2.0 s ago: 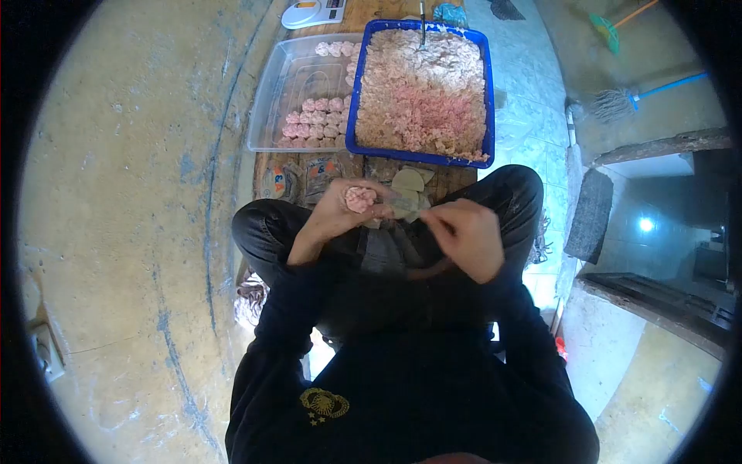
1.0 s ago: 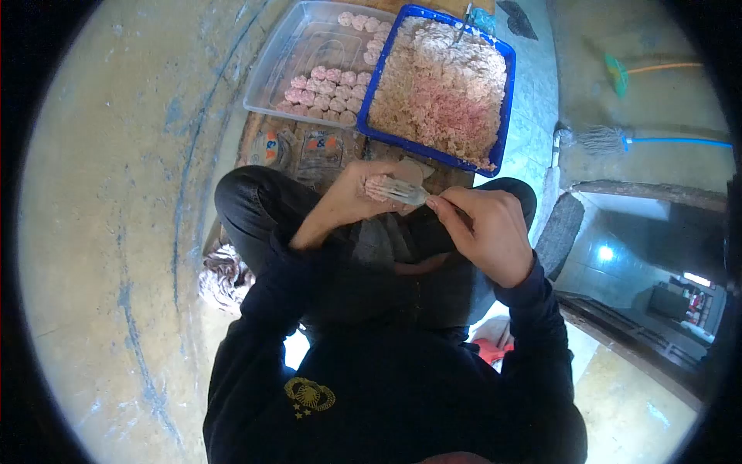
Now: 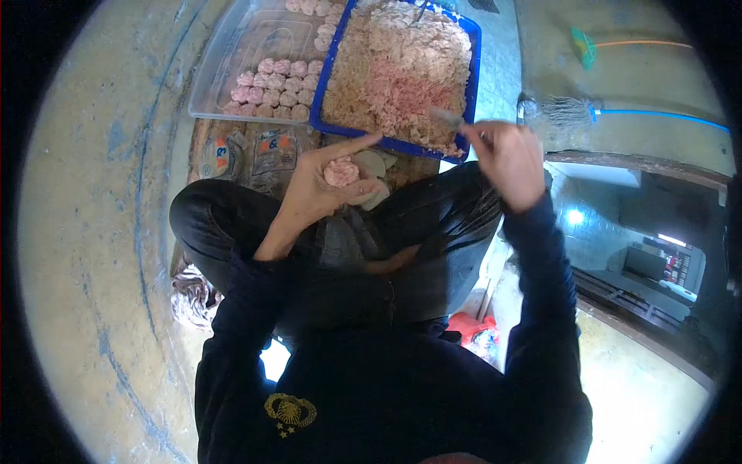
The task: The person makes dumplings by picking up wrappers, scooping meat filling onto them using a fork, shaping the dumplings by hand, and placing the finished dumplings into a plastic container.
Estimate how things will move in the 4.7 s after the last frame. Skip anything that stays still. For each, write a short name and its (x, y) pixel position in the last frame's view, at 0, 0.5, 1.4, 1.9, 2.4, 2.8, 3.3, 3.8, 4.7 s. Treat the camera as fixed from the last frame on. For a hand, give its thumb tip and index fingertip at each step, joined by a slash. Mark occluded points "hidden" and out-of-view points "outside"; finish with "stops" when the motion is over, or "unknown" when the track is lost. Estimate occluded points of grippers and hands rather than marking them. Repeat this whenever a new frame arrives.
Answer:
metal fork: (452, 121) (452, 122) (377, 197) (378, 191) (416, 151) (407, 194) (386, 205) (385, 199) (445, 186)
pink meat dumpling: (341, 173) (357, 166) (345, 190) (346, 183) (341, 171) (355, 187) (354, 198) (336, 188) (248, 65)
left hand: (381, 187)/(378, 159) (377, 184)/(378, 165) (385, 217)/(371, 200) (362, 188)/(353, 170) (376, 183)/(362, 177) (390, 210)/(375, 195) (391, 216)/(389, 184) (374, 203)/(359, 188) (252, 66)/(258, 61)
right hand: (468, 132)/(475, 139) (470, 124)/(479, 123) (397, 206)/(410, 206) (394, 197)/(399, 204) (432, 185)/(431, 161) (428, 207)/(424, 200) (411, 218)/(418, 220) (409, 220)/(410, 220) (456, 198)/(458, 200)

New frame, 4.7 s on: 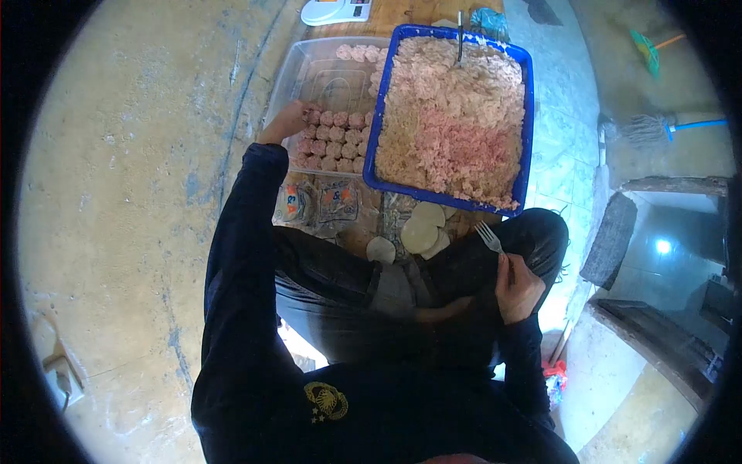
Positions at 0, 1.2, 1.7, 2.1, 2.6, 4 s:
metal fork: (494, 242) hidden (476, 188) (469, 185) (421, 212) (465, 162)
round dumpling wrapper: (419, 235) (429, 237) (406, 219) (382, 201) (409, 197) (385, 174)
left hand: (314, 118)/(320, 112) (422, 246)/(425, 239) (396, 205)/(410, 207) (365, 193)/(375, 187) (397, 193)/(412, 184) (370, 176)/(380, 162)
right hand: (504, 256)/(507, 258) (516, 192)/(531, 194) (471, 192)/(482, 190) (464, 198)/(463, 197) (447, 245)/(432, 218) (474, 164)/(472, 154)

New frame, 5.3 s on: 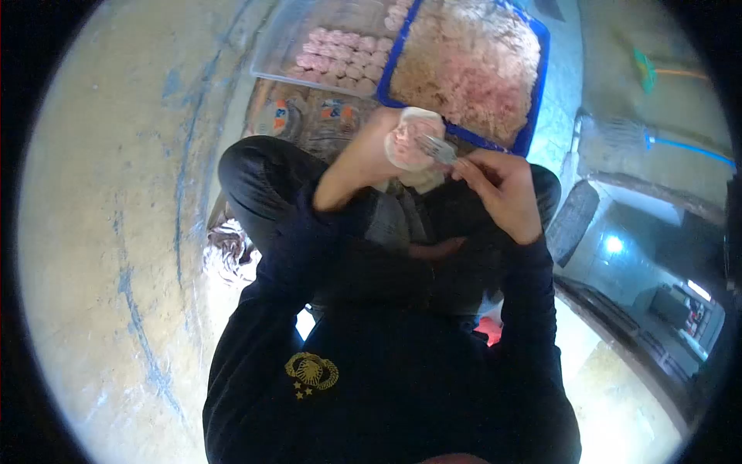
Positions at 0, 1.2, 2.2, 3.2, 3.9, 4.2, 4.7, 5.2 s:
metal fork: (443, 152) (455, 180) (447, 190) (460, 180) (454, 176) (479, 175) (452, 159) (449, 166)
round dumpling wrapper: (414, 139) (407, 129) (417, 183) (430, 154) (444, 148) (412, 128) (421, 142) (413, 140)
left hand: (430, 164)/(431, 139) (452, 174)/(428, 134) (438, 220)/(482, 166) (446, 205)/(484, 142) (454, 207)/(483, 136) (437, 149)/(433, 138) (440, 158)/(435, 142) (441, 161)/(446, 142)
right hand: (457, 167)/(458, 169) (466, 185)/(464, 190) (468, 208)/(471, 210) (477, 201)/(478, 197) (473, 201)/(471, 193) (502, 197)/(502, 192) (478, 175)/(485, 184) (471, 184)/(478, 179)

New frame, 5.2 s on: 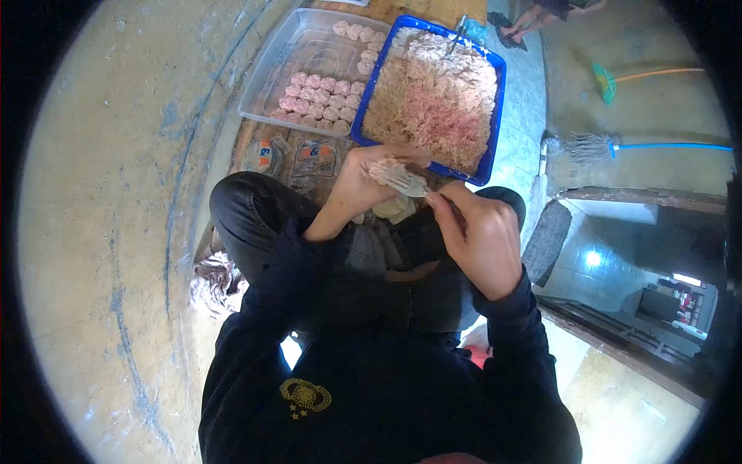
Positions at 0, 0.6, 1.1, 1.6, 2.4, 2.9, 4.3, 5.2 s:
metal fork: (414, 187) (429, 191) (423, 189) (420, 187) (399, 197) (419, 188) (400, 192) (468, 215)
round dumpling wrapper: (384, 171) (384, 172) (378, 168) (391, 181) (382, 183) (394, 176) (376, 176) (265, 90)
left hand: (409, 186)/(412, 169) (409, 197)/(413, 166) (405, 186)/(394, 174) (410, 200)/(404, 186) (413, 199)/(395, 190) (413, 202)/(416, 167) (409, 186)/(392, 183) (265, 98)/(268, 92)
right hand: (433, 199)/(439, 196) (446, 206)/(452, 209) (444, 197)/(453, 207) (442, 195)/(453, 207) (419, 208)/(425, 212) (442, 201)/(449, 210) (422, 203)/(429, 211) (479, 224)/(478, 232)

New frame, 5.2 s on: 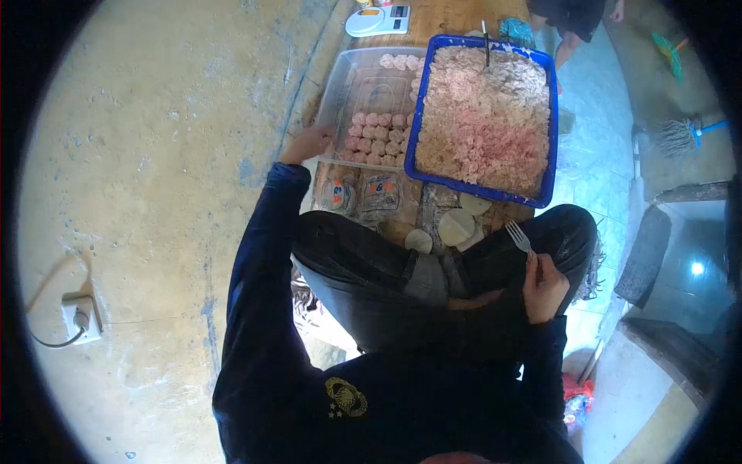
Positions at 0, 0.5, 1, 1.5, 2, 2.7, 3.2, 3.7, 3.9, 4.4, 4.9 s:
metal fork: (523, 242) (523, 242) (537, 225) (525, 180) (512, 146) (518, 173) (483, 173) (458, 186) (476, 193) (444, 190) (487, 181)
round dumpling wrapper: (326, 137) (333, 150) stops
round dumpling wrapper: (457, 226) (457, 226) (457, 226) (467, 234) (473, 210) (434, 181) (409, 173) (440, 180) (426, 163) (429, 175) (420, 167)
left hand: (329, 142)/(332, 137) (339, 152)/(340, 146) (377, 179)/(376, 174) (461, 230)/(460, 222) (466, 226)/(488, 210) (427, 170)/(439, 162) (392, 160)/(408, 148) (446, 178)/(454, 165) (432, 159)/(439, 141) (419, 163)/(439, 153) (425, 163)/(430, 152)
right hand: (534, 252)/(536, 261) (533, 252)/(535, 261) (548, 238)/(549, 237) (510, 139)/(518, 141) (511, 149)/(520, 147) (511, 171)/(528, 177) (489, 176)/(485, 173) (472, 225)/(460, 193) (501, 229)/(489, 201) (464, 222)/(451, 194) (494, 184)/(499, 181)

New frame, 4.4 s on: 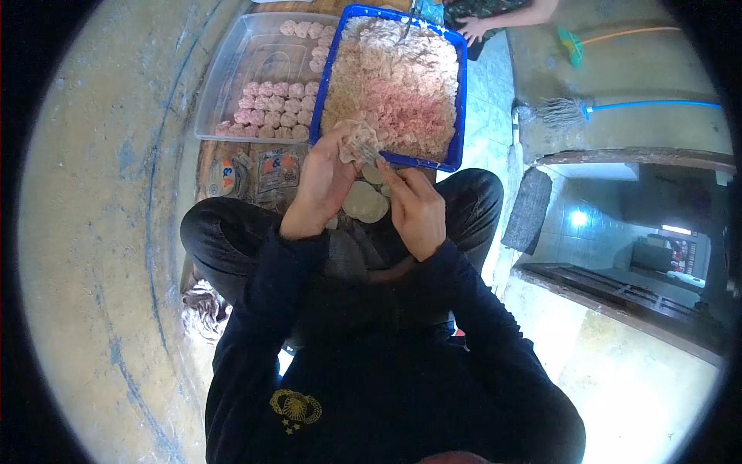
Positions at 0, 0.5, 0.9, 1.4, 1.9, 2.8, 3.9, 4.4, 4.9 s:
metal fork: (372, 157) (404, 148) (401, 144) (405, 149) (419, 156) (430, 150) (424, 161) (417, 155) (399, 172)
round dumpling wrapper: (356, 142) (341, 132) (368, 138) (355, 133) (352, 135) (374, 143) (379, 156) stops
left hand: (343, 128)/(363, 118) (344, 129)/(347, 119) (365, 131)/(376, 126) (352, 126)/(359, 112) (358, 129)/(361, 117) (368, 139)/(384, 123) (379, 148)/(388, 125) (387, 148)/(393, 125) (358, 129)/(393, 129)
right hand: (393, 188)/(382, 160) (412, 150)/(414, 147) (417, 155)/(418, 152) (411, 166)/(413, 170) (423, 163)/(427, 172) (438, 169)/(439, 171) (433, 172)/(433, 179) (429, 169)/(428, 174) (414, 181)/(414, 185)

